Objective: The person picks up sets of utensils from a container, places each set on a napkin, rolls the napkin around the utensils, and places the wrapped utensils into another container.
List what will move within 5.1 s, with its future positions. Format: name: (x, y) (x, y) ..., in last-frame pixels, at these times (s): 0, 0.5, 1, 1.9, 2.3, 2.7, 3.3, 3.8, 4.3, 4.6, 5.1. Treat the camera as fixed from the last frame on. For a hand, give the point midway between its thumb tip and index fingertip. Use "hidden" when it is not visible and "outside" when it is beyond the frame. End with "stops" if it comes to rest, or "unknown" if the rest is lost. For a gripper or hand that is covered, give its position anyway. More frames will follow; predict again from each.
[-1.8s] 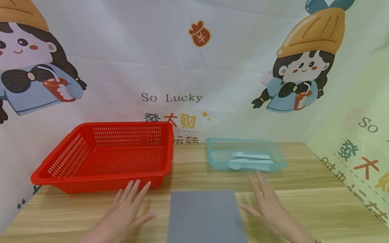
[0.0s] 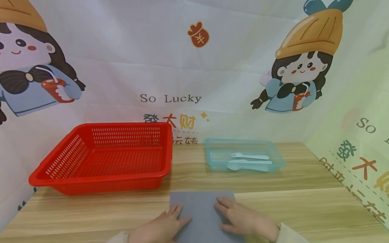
left hand: (186, 226) (188, 221) (188, 217) (185, 209) (186, 207) (189, 219) (188, 219) (188, 216) (203, 178) (214, 159) (221, 157)
right hand: (212, 209) (210, 211) (210, 214) (216, 213) (217, 210) (212, 210) (212, 209) (212, 205) (224, 167) (228, 159) (234, 160)

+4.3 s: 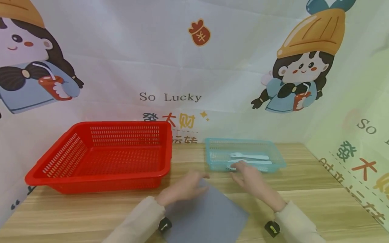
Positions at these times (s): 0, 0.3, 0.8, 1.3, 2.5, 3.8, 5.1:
pale blue plastic spoon: (247, 167) (247, 167) (247, 167) (247, 166) (235, 146) (204, 183) (190, 192)
left hand: (203, 178) (214, 159) (221, 156) (221, 159) (220, 149) (202, 180) (187, 186)
right hand: (223, 167) (228, 159) (233, 160) (238, 159) (226, 146) (199, 173) (188, 189)

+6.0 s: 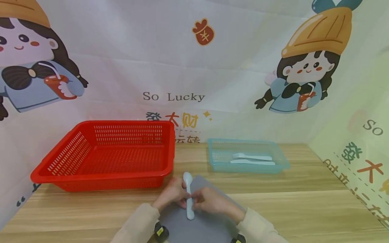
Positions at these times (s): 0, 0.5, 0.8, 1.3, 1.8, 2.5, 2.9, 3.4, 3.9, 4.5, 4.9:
left hand: (185, 189) (186, 189) (186, 189) (188, 186) (188, 185) (189, 184) (202, 173) (216, 154) (222, 151) (223, 153) (224, 155)
right hand: (187, 196) (188, 196) (189, 196) (190, 198) (190, 200) (192, 199) (203, 184) (219, 161) (231, 154) (239, 156) (243, 157)

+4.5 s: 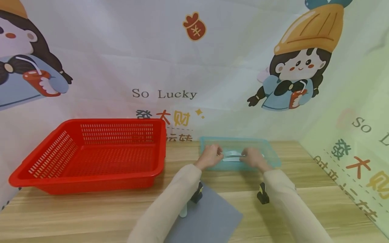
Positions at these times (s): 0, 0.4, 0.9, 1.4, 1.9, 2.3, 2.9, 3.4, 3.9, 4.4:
pale blue plastic knife: (244, 160) (243, 160) (244, 160) (242, 152) (228, 144) (218, 149) (209, 171) (201, 185) (199, 189) (197, 190)
left hand: (216, 151) (217, 153) (220, 155) (216, 151) (214, 148) (212, 149) (205, 169) (199, 181) (195, 182) (190, 183)
right hand: (232, 154) (236, 155) (239, 156) (235, 154) (220, 145) (211, 146) (202, 164) (195, 175) (192, 180) (191, 185)

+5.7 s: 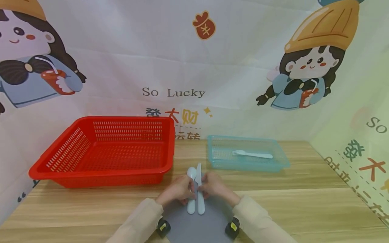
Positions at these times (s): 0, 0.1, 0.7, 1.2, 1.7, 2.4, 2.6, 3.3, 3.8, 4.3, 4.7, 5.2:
pale blue plastic knife: (199, 188) (199, 188) (199, 189) (199, 189) (199, 190) (203, 200) stops
left hand: (189, 190) (189, 190) (190, 190) (190, 190) (192, 188) (200, 175) (204, 171) (219, 151) (225, 149) (226, 150) (225, 154) (225, 156)
right hand: (195, 182) (195, 182) (195, 185) (194, 185) (193, 184) (202, 177) (205, 173) (222, 154) (230, 146) (233, 147) (235, 152) (236, 153)

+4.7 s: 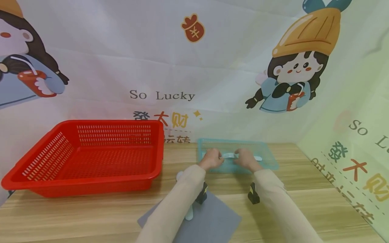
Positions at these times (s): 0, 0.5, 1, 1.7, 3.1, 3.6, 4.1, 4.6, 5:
pale blue plastic fork: (242, 157) (242, 160) (239, 161) (229, 153) (203, 156) (196, 173) (191, 186) (195, 192) (197, 194)
left hand: (216, 157) (215, 159) (217, 159) (219, 152) (200, 160) (193, 173) (186, 184) (181, 190) (182, 194)
right hand: (226, 155) (227, 156) (227, 158) (216, 147) (201, 157) (192, 177) (189, 186) (192, 190) (192, 190)

